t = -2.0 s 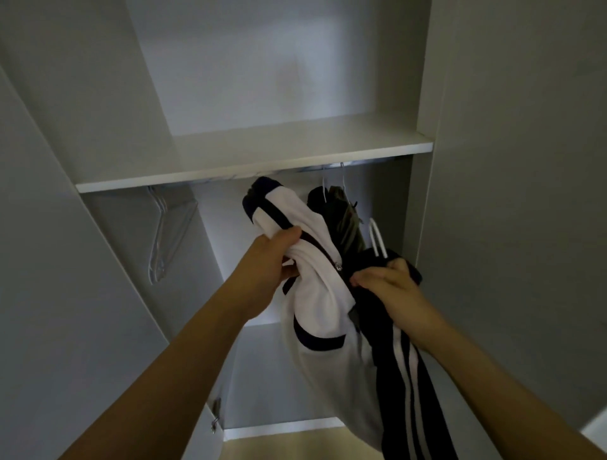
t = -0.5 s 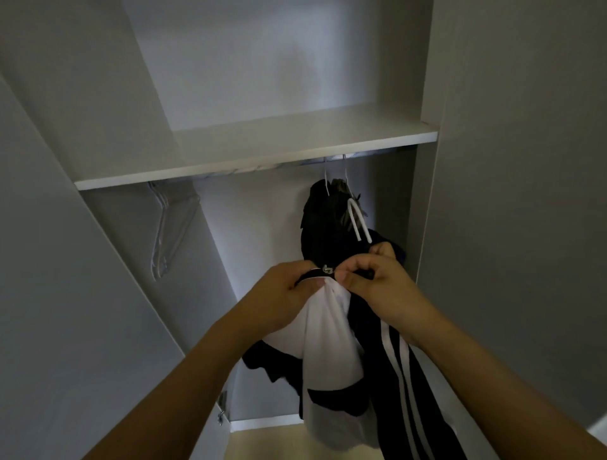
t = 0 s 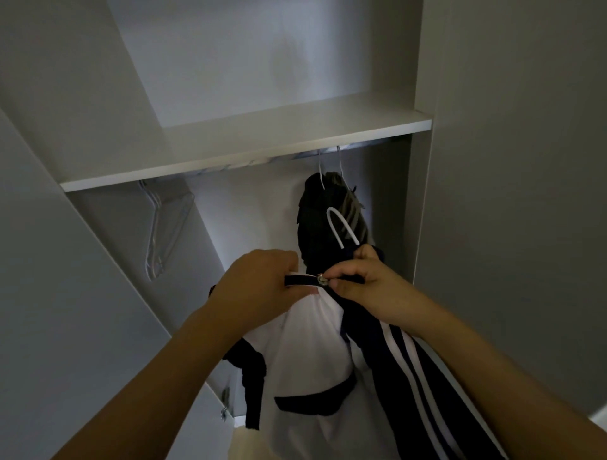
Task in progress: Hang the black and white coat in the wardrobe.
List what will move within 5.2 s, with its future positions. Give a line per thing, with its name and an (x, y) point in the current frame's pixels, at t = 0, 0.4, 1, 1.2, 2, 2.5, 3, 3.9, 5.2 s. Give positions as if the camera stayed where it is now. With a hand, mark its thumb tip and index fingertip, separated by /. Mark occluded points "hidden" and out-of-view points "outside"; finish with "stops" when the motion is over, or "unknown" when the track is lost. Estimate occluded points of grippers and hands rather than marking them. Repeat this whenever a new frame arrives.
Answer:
black and white coat: (346, 360) (347, 360) (345, 360) (346, 361) (340, 335) (357, 327) (331, 334) (329, 361) (315, 351)
white hanger: (346, 237) (329, 252) (342, 238) (343, 239) (363, 194) (360, 184) (332, 218) (290, 268) (287, 228)
left hand: (319, 285)/(290, 285) (317, 289)/(287, 281) (322, 295)/(295, 287) (319, 295)/(291, 291) (312, 285)/(301, 286) (319, 265)/(293, 289) (301, 276)/(266, 301) (278, 322)/(294, 309) (271, 283)/(281, 296)
right hand: (326, 283)/(316, 277) (319, 275)/(324, 297) (319, 278)/(321, 289) (321, 282)/(319, 289) (342, 235)/(350, 247) (340, 232)/(350, 242) (338, 229)/(346, 240) (304, 253)/(312, 261) (284, 235)/(289, 252)

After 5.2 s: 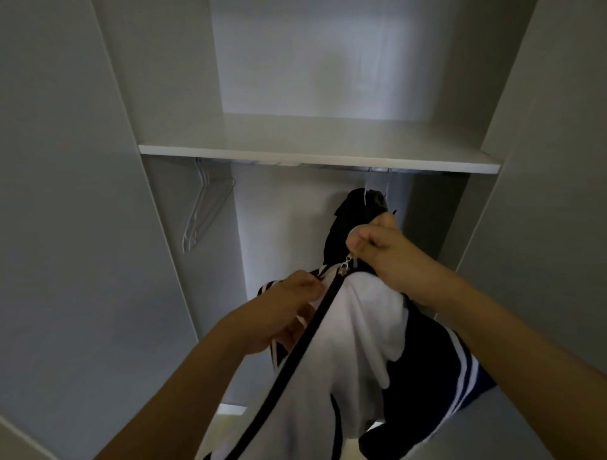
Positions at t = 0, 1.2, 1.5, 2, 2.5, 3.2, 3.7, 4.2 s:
black and white coat: (360, 360) (379, 355) (363, 359) (345, 361) (351, 367) (349, 369) (351, 360) (356, 350)
white hanger: (353, 237) (384, 248) (386, 251) (350, 275) (356, 285) (362, 287) (357, 270) (351, 247)
left hand: (330, 285)/(335, 300) (345, 267)/(346, 280) (329, 265)/(335, 271) (325, 270)/(328, 278) (329, 279)/(321, 286) (330, 282)/(329, 295) (334, 275)/(331, 284) (317, 255)/(317, 272)
right hand: (348, 243)/(350, 260) (373, 275)/(368, 267) (381, 265)/(370, 259) (341, 269)/(333, 275) (343, 275)/(342, 280) (352, 277)/(352, 276) (342, 294)/(327, 271) (340, 264)/(333, 265)

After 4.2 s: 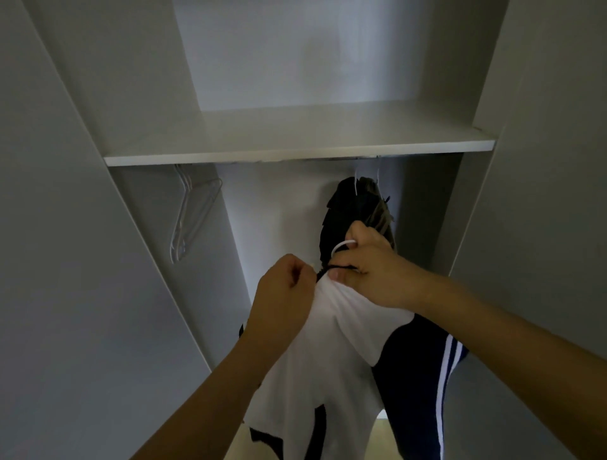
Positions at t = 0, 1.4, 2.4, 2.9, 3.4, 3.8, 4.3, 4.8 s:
black and white coat: (351, 360) (315, 404) (331, 407) (347, 404) (386, 369) (384, 342) (318, 333) (257, 331)
white hanger: (338, 248) (343, 307) (342, 315) (346, 296) (351, 274) (355, 253) (302, 238) (273, 205)
left hand: (301, 261)/(303, 280) (300, 303)/(304, 311) (312, 310)/(313, 307) (296, 367)/(281, 376) (353, 302)/(341, 320) (329, 282)/(322, 287) (267, 264)/(259, 274) (246, 237)/(252, 242)
right hand: (326, 268)/(321, 269) (325, 320)/(321, 312) (329, 308)/(341, 311) (375, 280)/(376, 285) (355, 257)/(357, 261) (343, 204)/(355, 206) (301, 186)/(305, 181) (297, 231)/(288, 223)

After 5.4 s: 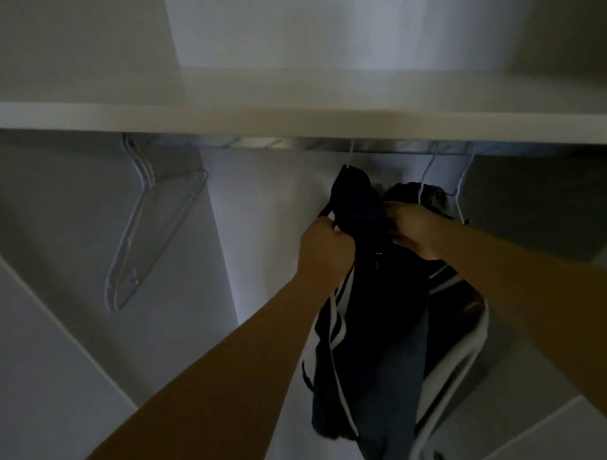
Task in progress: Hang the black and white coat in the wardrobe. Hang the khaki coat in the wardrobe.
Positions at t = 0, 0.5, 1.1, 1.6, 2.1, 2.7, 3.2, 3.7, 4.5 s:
black and white coat: (351, 299) (373, 290) (414, 331) (343, 298) stops
white hanger: (349, 159) (371, 159) hidden hidden hidden hidden hidden hidden hidden
left hand: (332, 234)/(336, 238) (363, 226)/(369, 231) (420, 263)/(402, 256) outside unknown
right hand: (375, 210)/(366, 213) (402, 205)/(387, 207) (493, 226)/(476, 213) outside unknown

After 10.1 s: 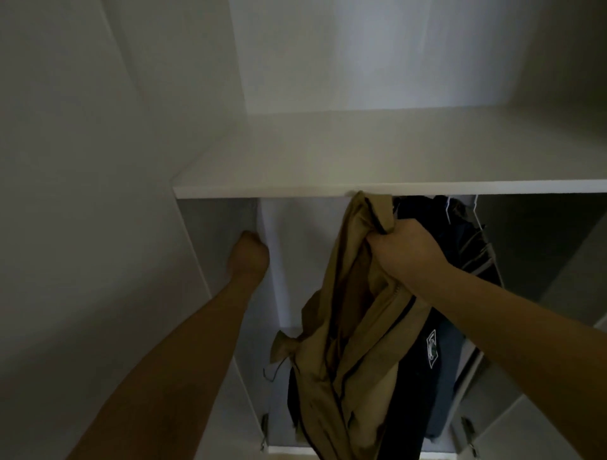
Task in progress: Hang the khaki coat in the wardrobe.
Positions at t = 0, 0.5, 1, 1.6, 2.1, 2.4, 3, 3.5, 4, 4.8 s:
khaki coat with black sleeves: (370, 332) (436, 417) outside outside outside outside outside outside hidden outside
pink hanger: hidden (353, 419) hidden outside outside hidden outside hidden hidden hidden
right hand: (370, 233)/(376, 248) (447, 270)/(436, 272) (507, 309)/(533, 329) outside unknown

